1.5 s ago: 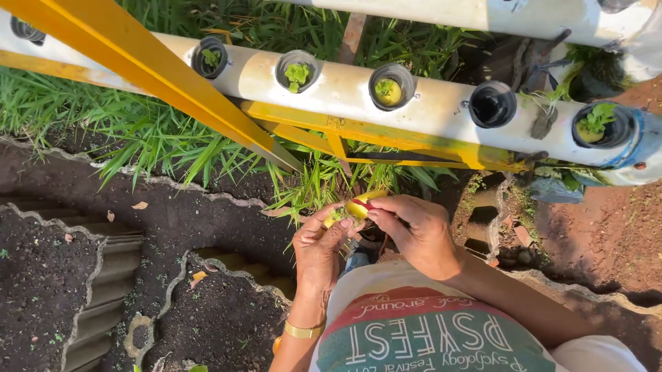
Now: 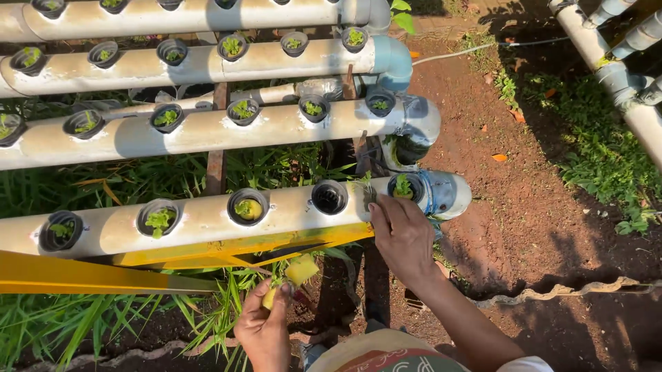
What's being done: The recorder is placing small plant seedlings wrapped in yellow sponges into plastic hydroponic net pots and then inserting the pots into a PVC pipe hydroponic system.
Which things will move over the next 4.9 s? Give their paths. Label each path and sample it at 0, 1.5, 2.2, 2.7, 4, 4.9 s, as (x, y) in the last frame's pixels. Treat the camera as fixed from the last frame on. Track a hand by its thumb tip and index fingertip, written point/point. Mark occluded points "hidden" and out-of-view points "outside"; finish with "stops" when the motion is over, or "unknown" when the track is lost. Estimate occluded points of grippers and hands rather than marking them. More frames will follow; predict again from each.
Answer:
yellow sponge strip: (294, 276) (330, 247) (339, 259) (333, 257) (336, 257) (349, 254)
small green seedling: (368, 192) (338, 231) (349, 225) (315, 253) (344, 255) (336, 261)
left hand: (281, 290)/(274, 280) (333, 252)/(325, 242) (327, 267)/(321, 257) (329, 264)/(329, 258) (336, 274)/(328, 257) (340, 276)/(340, 259)
right hand: (375, 209)/(379, 201) (363, 251)/(360, 234) (371, 239)/(365, 225) (334, 271)/(331, 261) (359, 256)/(351, 242) (355, 274)/(352, 256)

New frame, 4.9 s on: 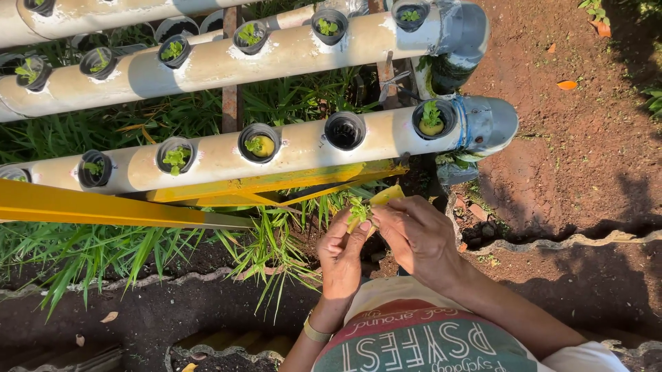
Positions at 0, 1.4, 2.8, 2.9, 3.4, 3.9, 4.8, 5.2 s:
yellow sponge strip: (376, 204) (367, 208) (363, 206) (364, 206) (368, 200) (378, 203) (373, 204) (359, 210)
small green seedling: (359, 211) (342, 211) (355, 201) (359, 204) (363, 203) (359, 202) (365, 191) (354, 191)
left hand: (366, 225)/(367, 208) (346, 222)/(348, 218) (360, 224)/(356, 209) (362, 225)/(357, 207) (364, 223)/(359, 202) (359, 220)/(360, 205) (364, 224)/(358, 196) (336, 219)/(318, 189)
right hand: (381, 225)/(378, 207) (370, 231)/(371, 205) (367, 223)/(366, 207) (366, 224)/(369, 206) (369, 219)/(372, 206) (378, 215)/(383, 187) (372, 207)/(380, 190) (366, 206)/(372, 187)

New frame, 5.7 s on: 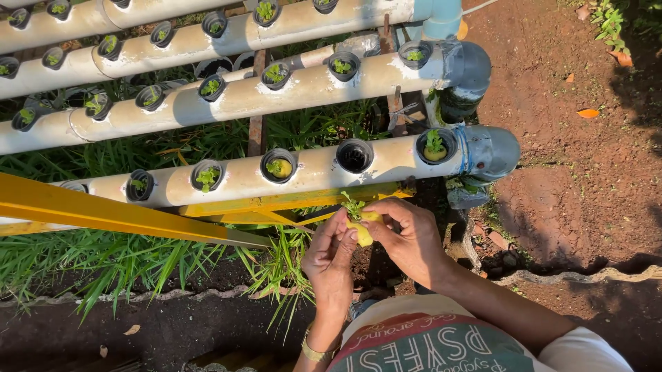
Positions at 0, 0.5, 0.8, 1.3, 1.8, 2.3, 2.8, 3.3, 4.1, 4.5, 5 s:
yellow sponge strip: (362, 227) (362, 224) (354, 232) (341, 224) (371, 209) (455, 164) (590, 154) (498, 158) (368, 209) (371, 204) (368, 213)
small green seedling: (354, 208) (359, 206) (353, 215) (341, 211) (367, 198) (468, 150) (624, 139) (527, 141) (366, 197) (376, 186) (379, 197)
black plastic net pot: (354, 156) (354, 156) (354, 156) (354, 156) (354, 156) (354, 156) (354, 156) (362, 178) (369, 215) (373, 203) (375, 211)
left hand: (354, 234)/(338, 212) (356, 240)/(348, 215) (352, 239)/(345, 220) (341, 230)/(330, 214) (365, 239)/(362, 210) (306, 213)/(300, 196) (343, 207)/(320, 173) (378, 195)/(332, 145) (385, 231)/(336, 168) (379, 226)/(351, 183) (375, 235)/(358, 202)
right hand: (368, 224)/(367, 210) (372, 233)/(370, 217) (368, 240)/(363, 224) (351, 236)/(347, 218) (376, 217)/(376, 192) (472, 175)/(475, 154) (606, 166)/(621, 153) (523, 166)/(530, 146) (379, 218)/(373, 198) (391, 205)/(384, 196) (389, 219)/(374, 215)

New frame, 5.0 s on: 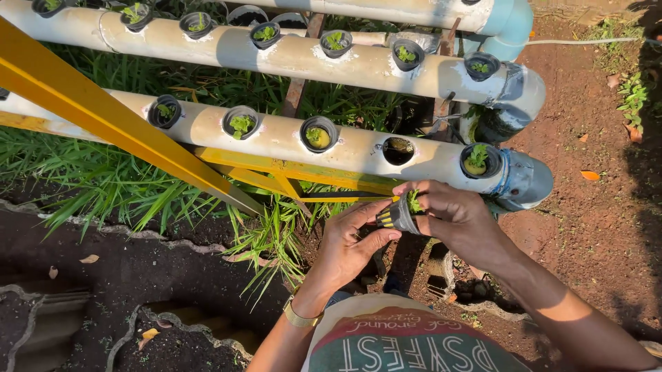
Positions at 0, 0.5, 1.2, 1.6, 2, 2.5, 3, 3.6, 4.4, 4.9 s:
yellow sponge strip: (398, 214) (386, 208) (354, 219) (283, 236) (280, 234) (292, 233) (329, 229) (370, 201) (445, 141) hidden
small green seedling: (414, 202) (403, 189) (333, 212) (282, 229) (277, 230) (290, 229) (328, 224) (370, 194) (446, 135) (451, 141)
black plastic net pot: (403, 214) (394, 204) (362, 211) (288, 230) (283, 230) (296, 233) (333, 226) (374, 197) (451, 138) (453, 144)
left hand: (400, 237)/(392, 200) (373, 228)/(376, 213) (326, 251)/(323, 248) (299, 256)/(271, 209) (303, 244)/(287, 213) (312, 246)/(299, 209) (343, 240)/(328, 205) (356, 228)/(358, 216) unknown
right hand: (416, 225)/(402, 218) (415, 207)/(402, 200) (384, 206)/(371, 198) (307, 233)/(296, 219) (301, 245)/(296, 228) (320, 266)/(298, 239) (348, 260)/(346, 237) (388, 227)/(383, 206) (453, 160)/(459, 142) (451, 163)/(466, 130)

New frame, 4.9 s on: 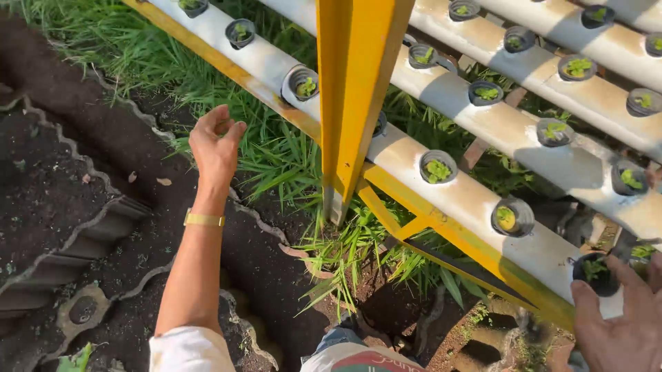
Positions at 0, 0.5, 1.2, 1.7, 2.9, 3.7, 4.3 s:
small green seedling: (594, 270) hidden hidden hidden (534, 245) stops
black plastic net pot: (597, 274) hidden hidden hidden (537, 249) stops
black plastic net pot: (192, 5) (192, 5) (203, 46) (139, 40) (517, 306) (525, 339) (644, 327)
leafy seedling in yellow sponge: hidden (178, 1) (195, 39) (129, 40) (520, 314) (481, 283) (446, 281)
left hand: (241, 125)/(224, 109) (200, 47)/(189, 52) (220, 50)/(193, 48) (163, 48)/(138, 36) (507, 333)/(518, 278) (469, 304)/(467, 275) (432, 299)/(431, 277)
right hand: (580, 289)/(616, 269) (457, 195)/(510, 154) (364, 70)/(406, 9) (363, 79)/(409, 18) (538, 317)/(508, 290) (499, 342)/(537, 312) (646, 355)/(655, 317)

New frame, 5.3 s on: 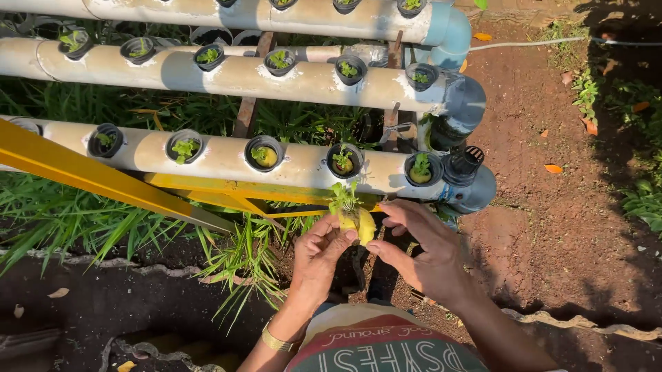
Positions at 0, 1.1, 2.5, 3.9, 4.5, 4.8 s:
leafy seedling in yellow sponge: (352, 214) (352, 220) (361, 229) (377, 226) (372, 225) (367, 225)
left hand: (348, 233)/(348, 214) (352, 245)/(352, 219) (353, 248)/(350, 230) (368, 250)/(366, 227) (365, 244)/(370, 233) (355, 244)/(361, 229)
right hand: (379, 241)/(389, 204) (356, 240)/(362, 223) (361, 245)/(370, 227) (374, 244)/(379, 230) (371, 240)/(375, 229) (374, 240)/(374, 228)

